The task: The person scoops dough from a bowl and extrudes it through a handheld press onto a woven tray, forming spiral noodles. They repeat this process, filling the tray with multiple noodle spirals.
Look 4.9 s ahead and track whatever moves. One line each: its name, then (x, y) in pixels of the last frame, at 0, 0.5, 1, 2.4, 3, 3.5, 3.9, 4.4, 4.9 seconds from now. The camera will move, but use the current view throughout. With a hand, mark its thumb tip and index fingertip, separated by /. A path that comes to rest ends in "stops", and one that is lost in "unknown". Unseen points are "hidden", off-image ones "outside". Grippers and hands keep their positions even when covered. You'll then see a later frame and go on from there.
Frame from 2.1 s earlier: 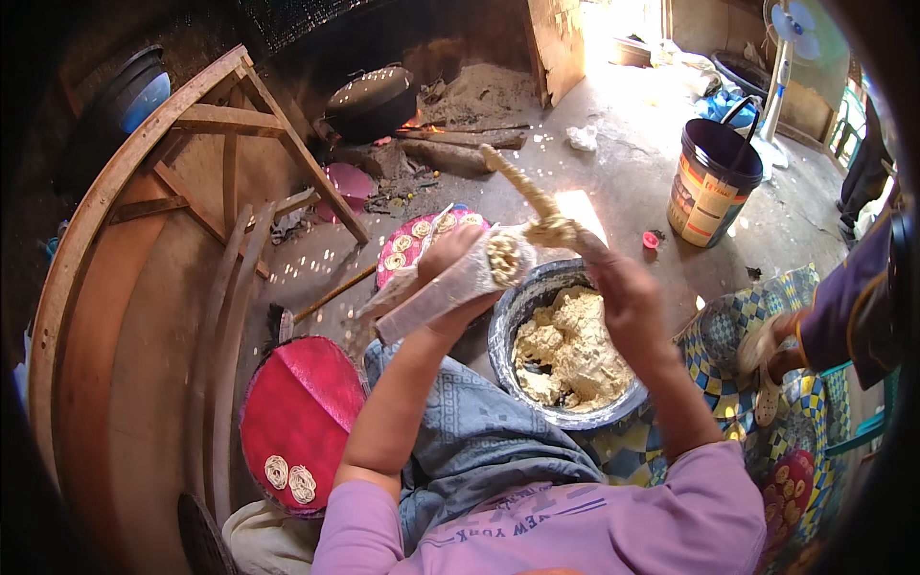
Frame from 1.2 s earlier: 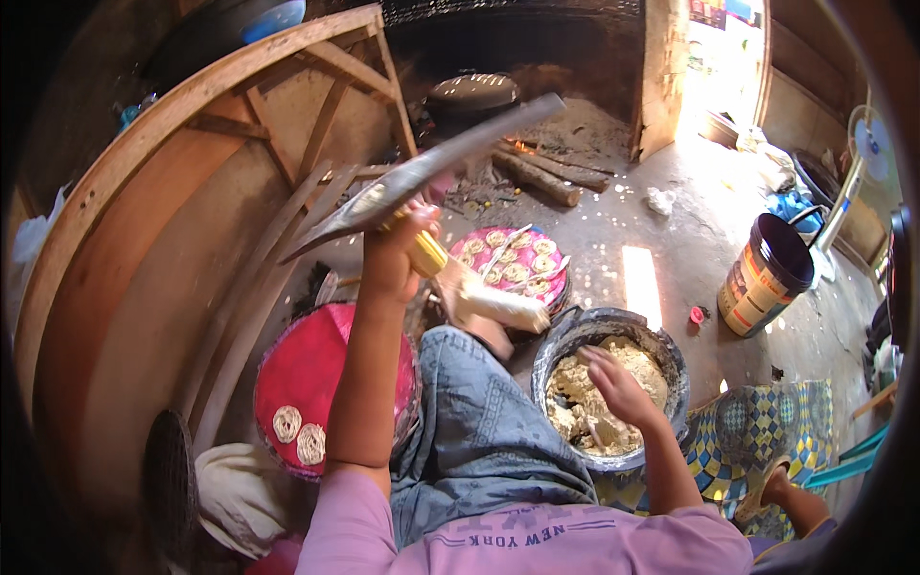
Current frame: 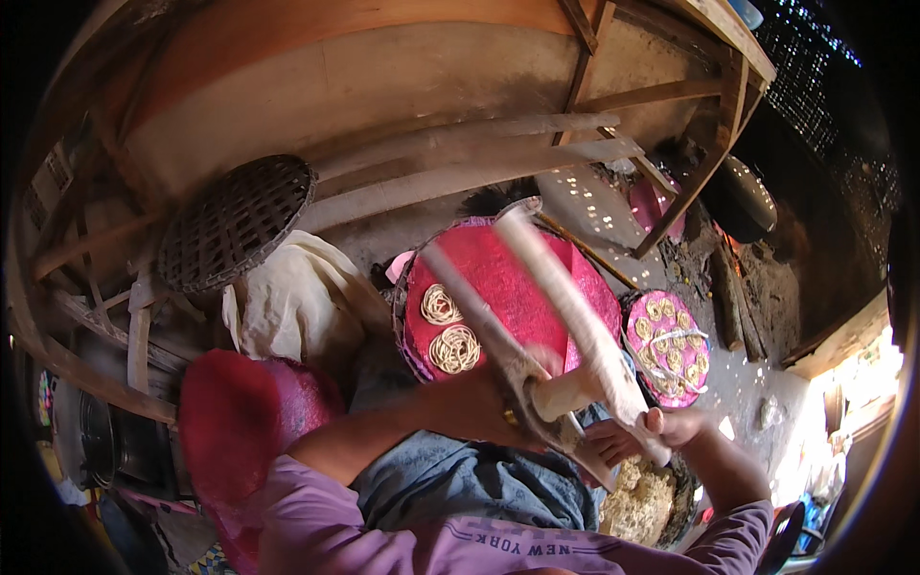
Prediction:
wooden-handled press barrel with brass nozzle: (529, 388) (473, 215) (456, 219) (484, 210) (547, 209) (700, 314) (696, 405) (698, 394) (694, 391)
wooden press plunger: (592, 349) (507, 171) (473, 184) (509, 188) (582, 194) (746, 317) hidden hidden hidden
left hand: (545, 446)/(574, 373) (370, 115)/(422, 95) (347, 146)/(379, 131) (468, 205)/(474, 230) (426, 247)/(435, 234) (368, 240)/(379, 234) (420, 263)/(440, 262) stops
right hand: (642, 410)/(575, 438) (552, 180)/(521, 246) (517, 186)/(515, 236) (554, 219)/(543, 252) (617, 242)/(596, 269) (741, 377)/(679, 344) (666, 430)/(647, 417) (658, 421)/(645, 408) (670, 418)/(642, 410)

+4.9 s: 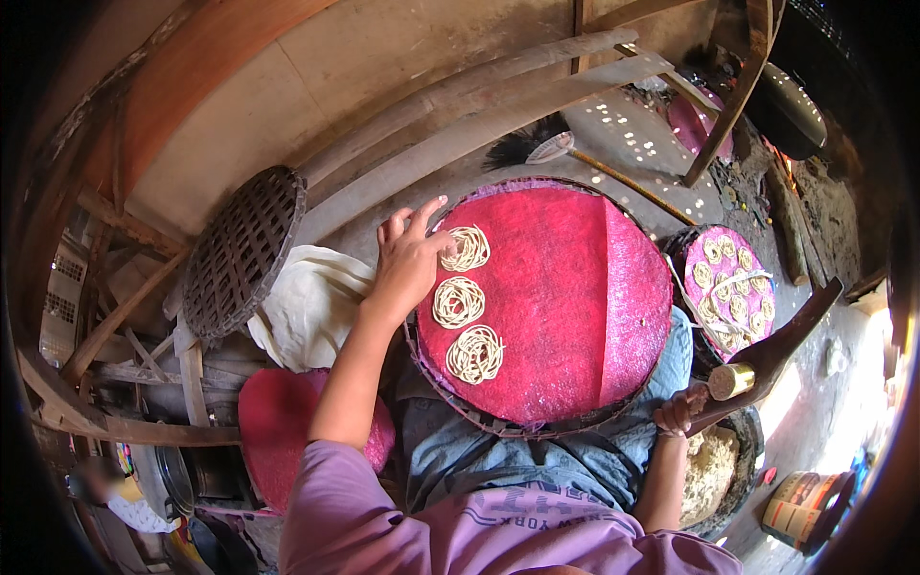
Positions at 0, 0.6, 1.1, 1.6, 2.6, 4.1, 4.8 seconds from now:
wooden-handled press barrel with brass nozzle: (756, 368) (753, 363) (749, 358) (581, 256) (497, 161) (532, 154) (525, 203)
wooden press plunger: hidden hidden hidden (648, 205) (509, 123) (562, 134) (566, 162)
left hand: (432, 248)/(449, 250) (435, 253)/(448, 255) (431, 247)/(454, 238) (385, 37)/(554, 23) (357, 90)/(392, 73) (514, 158)/(517, 173) (337, 82)/(421, 45)
right hand: (730, 396)/(697, 394) (702, 397)/(692, 397) (702, 396)/(690, 384) (722, 274)/(629, 302) (556, 123)/(577, 189) (614, 164)/(606, 203) (647, 182)/(622, 252)

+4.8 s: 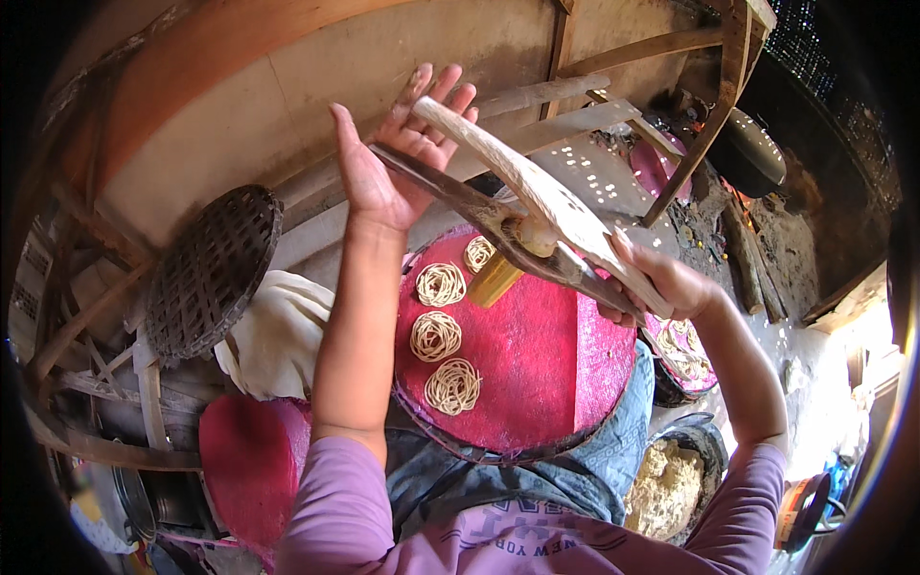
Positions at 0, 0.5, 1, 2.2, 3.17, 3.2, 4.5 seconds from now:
wooden-handled press barrel with brass nozzle: (513, 244) (489, 272) (499, 274) (537, 244) (505, 325) (509, 330) (549, 310)
wooden press plunger: (553, 208) (502, 239) (518, 245) (565, 223) (518, 291) (524, 295) (578, 292)
left hand: (340, 107)/(427, 83) (340, 177)/(368, 185) (352, 179)/(386, 191) (505, 263)/(492, 250) (365, 215)/(397, 225) (363, 215)/(396, 224) (509, 288)/(509, 312)
right hand: (624, 228)/(597, 290) (557, 248)/(558, 297) (575, 254)/(585, 302) (612, 258)/(598, 289) (575, 300)/(595, 355) (579, 302)/(596, 356) (624, 320)/(607, 344)

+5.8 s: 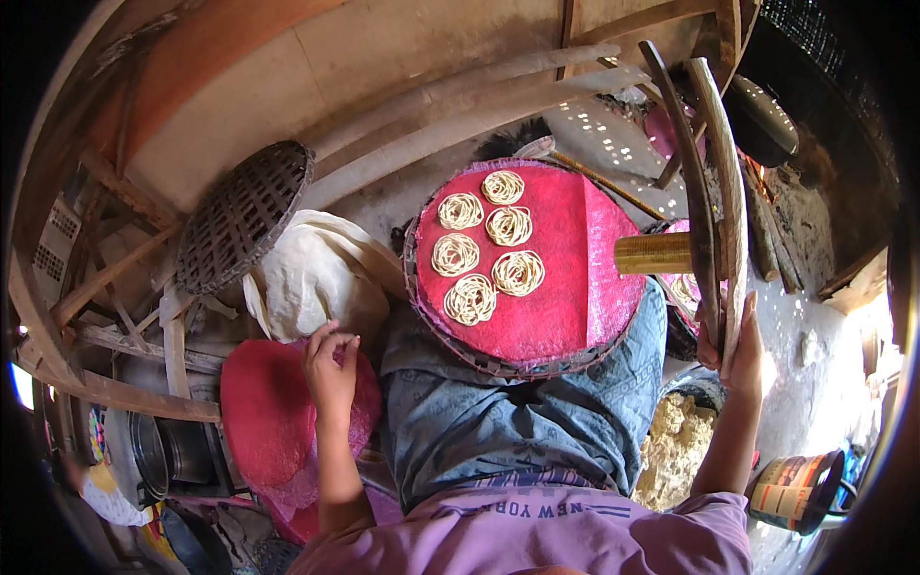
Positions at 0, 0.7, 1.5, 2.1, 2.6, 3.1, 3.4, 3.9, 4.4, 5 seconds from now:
wooden-handled press barrel with brass nozzle: (697, 252) (708, 256) (541, 310) (647, 406) (678, 369) (735, 337) (766, 306) (767, 277) (721, 364) (753, 386)
wooden press plunger: (733, 237) (743, 234) (584, 288) (721, 385) (741, 461) (730, 385) (748, 378) (742, 370) (702, 274) (714, 309)
wooden dough spatula: hidden hidden hidden hidden (644, 476) (644, 476) (635, 467) (644, 448) (716, 470) (806, 438)
left hand: (355, 343)/(347, 342) (482, 363)/(476, 354) (447, 331)/(418, 271) (641, 441)/(633, 447) (681, 393)/(686, 384) (741, 368)/(757, 341) (771, 341)/(776, 296) (766, 320)/(773, 297) (734, 343)/(740, 342) (759, 377)/(765, 368)
right hand: (755, 294)/(700, 316) (761, 304)/(706, 318) (639, 335)/(615, 363) (709, 441)/(705, 338) (808, 421)/(805, 413) (727, 432)/(705, 413) (629, 479)/(628, 480) (632, 457)/(634, 451) (709, 510)/(707, 503) (779, 460)/(787, 434)

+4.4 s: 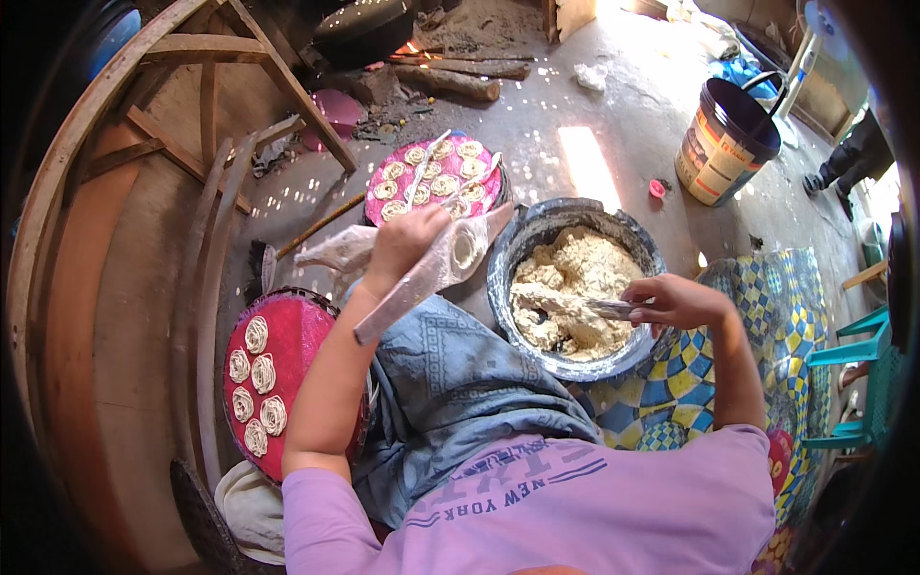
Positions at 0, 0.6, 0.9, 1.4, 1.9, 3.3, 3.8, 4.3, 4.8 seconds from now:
wooden-handled press barrel with brass nozzle: (454, 254) (495, 228) (415, 194) (472, 184) (439, 145) (375, 420) (230, 458) (245, 466) (246, 468)
wooden press plunger: (342, 252) (371, 260) (318, 268) (352, 243) (503, 263) (317, 418) (193, 423) (218, 446) (220, 449)
wooden dough spatula: (575, 303) (552, 219) (564, 208) (528, 180) (589, 320) hidden hidden hidden hidden
left hand: (443, 229)/(444, 222) (489, 216)/(483, 205) (445, 189)/(414, 177) (461, 163)/(445, 148) (480, 159)/(474, 150) (424, 431)/(405, 387) (153, 486)/(142, 450) (189, 500)/(181, 486) (187, 496)/(186, 484)
right hand: (635, 313)/(628, 309) (602, 231)/(573, 208) (631, 225)/(607, 198) (571, 242)/(557, 214) (585, 308)/(587, 310) (366, 459)/(308, 380) (198, 400)/(262, 417) (219, 440)/(242, 440) (227, 435)/(280, 429)

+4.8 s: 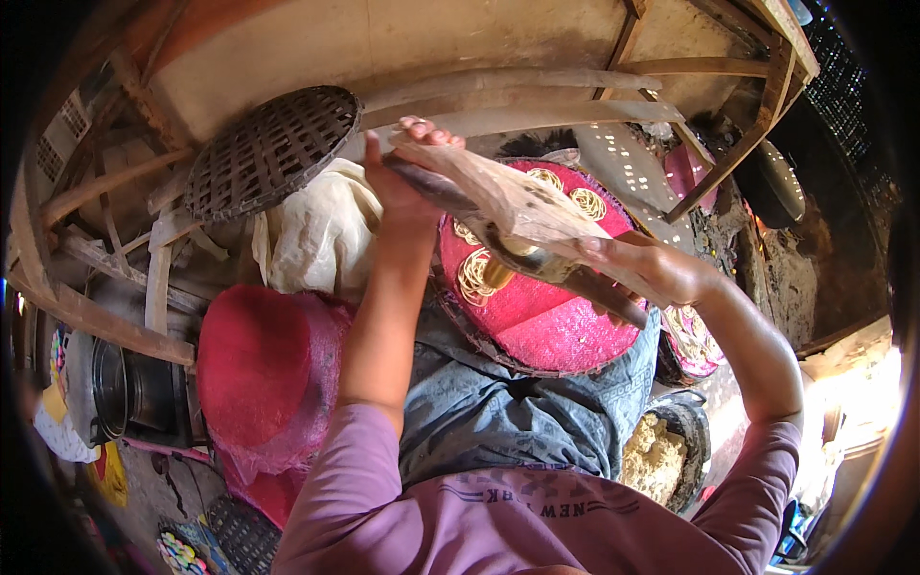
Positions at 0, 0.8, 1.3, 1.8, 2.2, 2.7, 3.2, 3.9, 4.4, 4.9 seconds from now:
wooden-handled press barrel with brass nozzle: (510, 252) (520, 226) (552, 215) (658, 199) (639, 208) (647, 218) (650, 216) (661, 247) (648, 256) (612, 243)
wooden press plunger: (528, 210) (554, 194) (599, 194) (685, 171) (656, 184) (664, 196) (669, 197) (677, 223) (664, 238) (623, 217)
left hand: (372, 132)/(401, 131) (482, 202)/(493, 216) (483, 206)/(459, 152) (558, 53)/(612, 52) (544, 85)/(586, 88) (545, 94)/(585, 101) (547, 79)/(588, 93) (554, 102)/(599, 121) (561, 116)/(597, 138) (497, 112)/(535, 127)
right hand: (585, 237)/(581, 294) (611, 245)/(589, 267) (656, 256)/(617, 272) (724, 201)/(692, 238) (693, 205)/(667, 240) (702, 213)/(687, 266) (709, 216)/(684, 263) (715, 240)/(704, 300) (697, 258)/(686, 304) (660, 227)/(660, 284)

